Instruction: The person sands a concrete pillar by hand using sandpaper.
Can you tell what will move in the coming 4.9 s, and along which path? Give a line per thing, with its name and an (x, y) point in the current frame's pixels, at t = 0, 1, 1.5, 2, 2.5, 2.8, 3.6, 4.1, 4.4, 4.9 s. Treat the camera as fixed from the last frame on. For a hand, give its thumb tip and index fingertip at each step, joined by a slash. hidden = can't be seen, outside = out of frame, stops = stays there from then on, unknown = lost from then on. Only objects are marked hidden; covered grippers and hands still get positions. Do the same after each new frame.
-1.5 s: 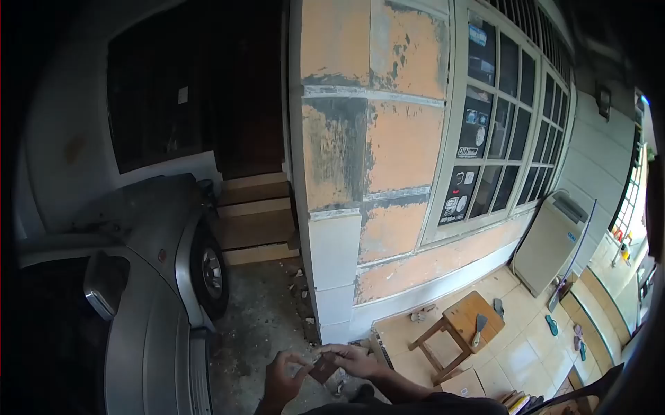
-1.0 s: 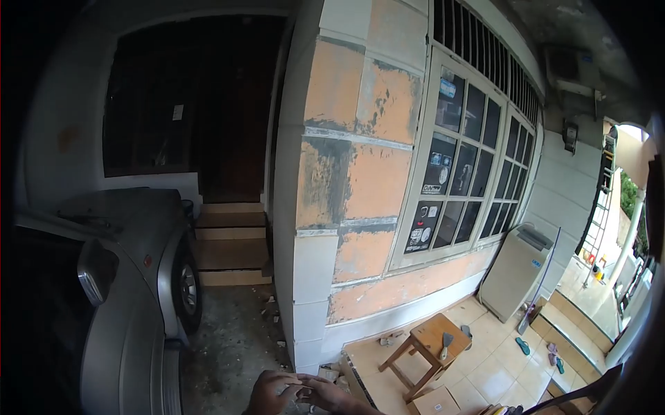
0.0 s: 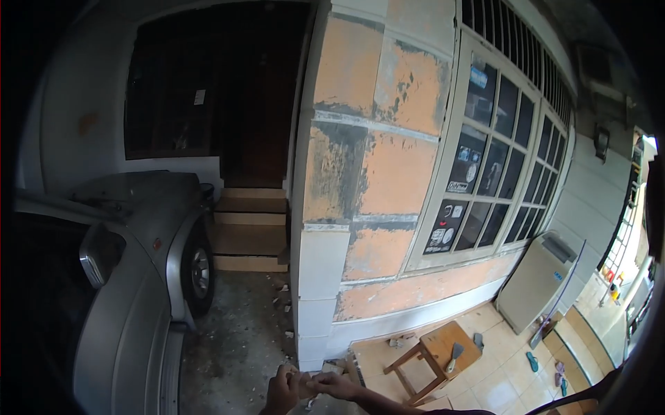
folded piece of sandpaper: (304, 386) (377, 292) (377, 163) (348, 118) (344, 116) (341, 119) (348, 116) (318, 110) (353, 116) (356, 117)
left hand: (299, 374)/(292, 372) (364, 305)/(365, 288) (324, 137)/(288, 114) (316, 136)/(295, 117) (319, 139)/(298, 120) (317, 139)/(292, 119) (315, 137)/(299, 118) (317, 137)/(302, 118) (317, 140)/(298, 120) (318, 140)/(294, 120)
right hand: (309, 384)/(313, 393) (379, 286)/(373, 292) (381, 164)/(378, 161) (346, 118)/(349, 115) (346, 118)/(347, 112) (341, 121)/(343, 113) (343, 117)/(352, 110) (324, 110)/(330, 97) (355, 114)/(359, 104) (357, 119)/(370, 108)

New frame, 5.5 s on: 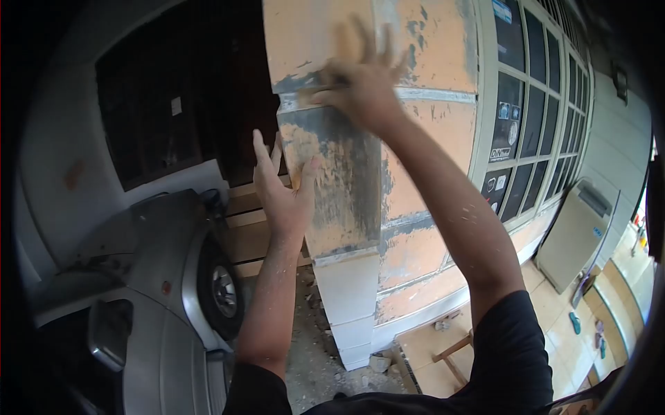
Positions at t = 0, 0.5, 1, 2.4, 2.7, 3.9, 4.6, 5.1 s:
folded piece of sandpaper: (312, 95) (420, 298) (453, 376) (443, 410) (449, 411) (459, 414) (448, 414) (426, 402)
left hand: (315, 160)/(265, 133) (345, 407)/(328, 382) (419, 396)/(424, 392) outside/(440, 412) outside outside outside/(441, 414) (412, 408)/(407, 396)
right hand: (317, 98)/(331, 79) (458, 333)/(461, 326) (460, 372)/(458, 372) outside/(448, 399) outside/(460, 391) (464, 409)/outside (454, 401)/(444, 406) (434, 405)/(433, 396)

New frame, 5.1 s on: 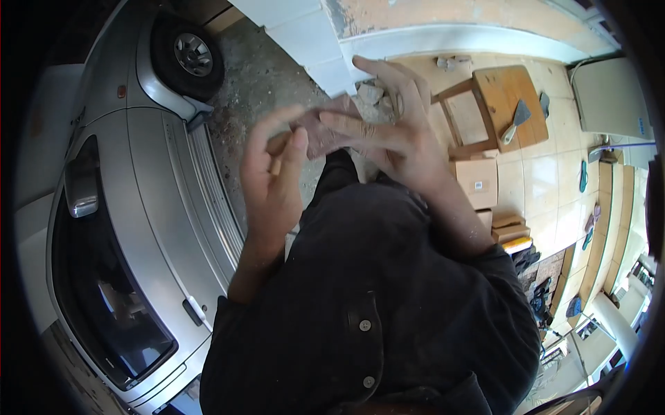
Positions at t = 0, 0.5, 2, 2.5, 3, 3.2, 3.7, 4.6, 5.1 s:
folded piece of sandpaper: (325, 124) (253, 59) hidden hidden hidden hidden hidden hidden hidden
left hand: (292, 132)/(290, 104) (240, 65)/(231, 55) unknown
right hand: (349, 138)/(331, 109) (275, 65)/(273, 59) unknown

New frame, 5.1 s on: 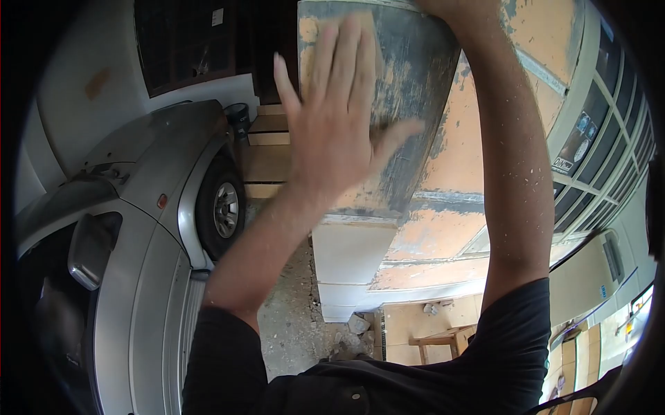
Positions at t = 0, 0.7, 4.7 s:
folded piece of sandpaper: (348, 44) (317, 13) hidden
left hand: (418, 132)/(365, 47) (404, 92)/(328, 6) unknown

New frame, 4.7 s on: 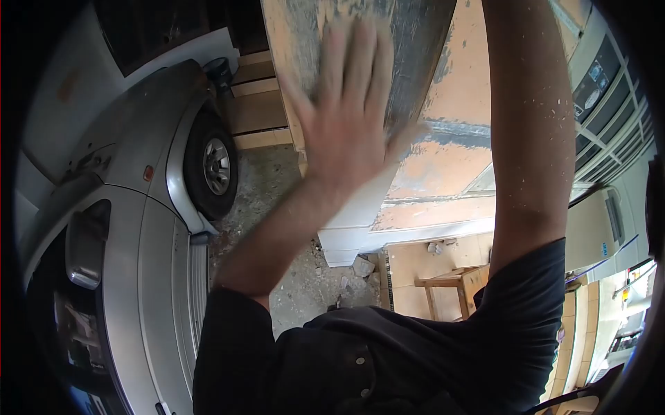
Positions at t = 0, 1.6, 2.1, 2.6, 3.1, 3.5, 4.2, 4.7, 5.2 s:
folded piece of sandpaper: hidden hidden hidden outside outside (336, 47) outside (353, 30) (349, 82)

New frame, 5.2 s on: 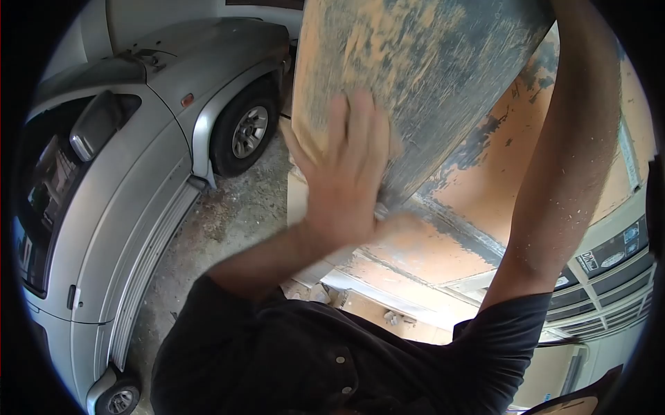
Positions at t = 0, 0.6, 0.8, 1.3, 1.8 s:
folded piece of sandpaper: (364, 124) (336, 144) (329, 150) (315, 160) (325, 157)

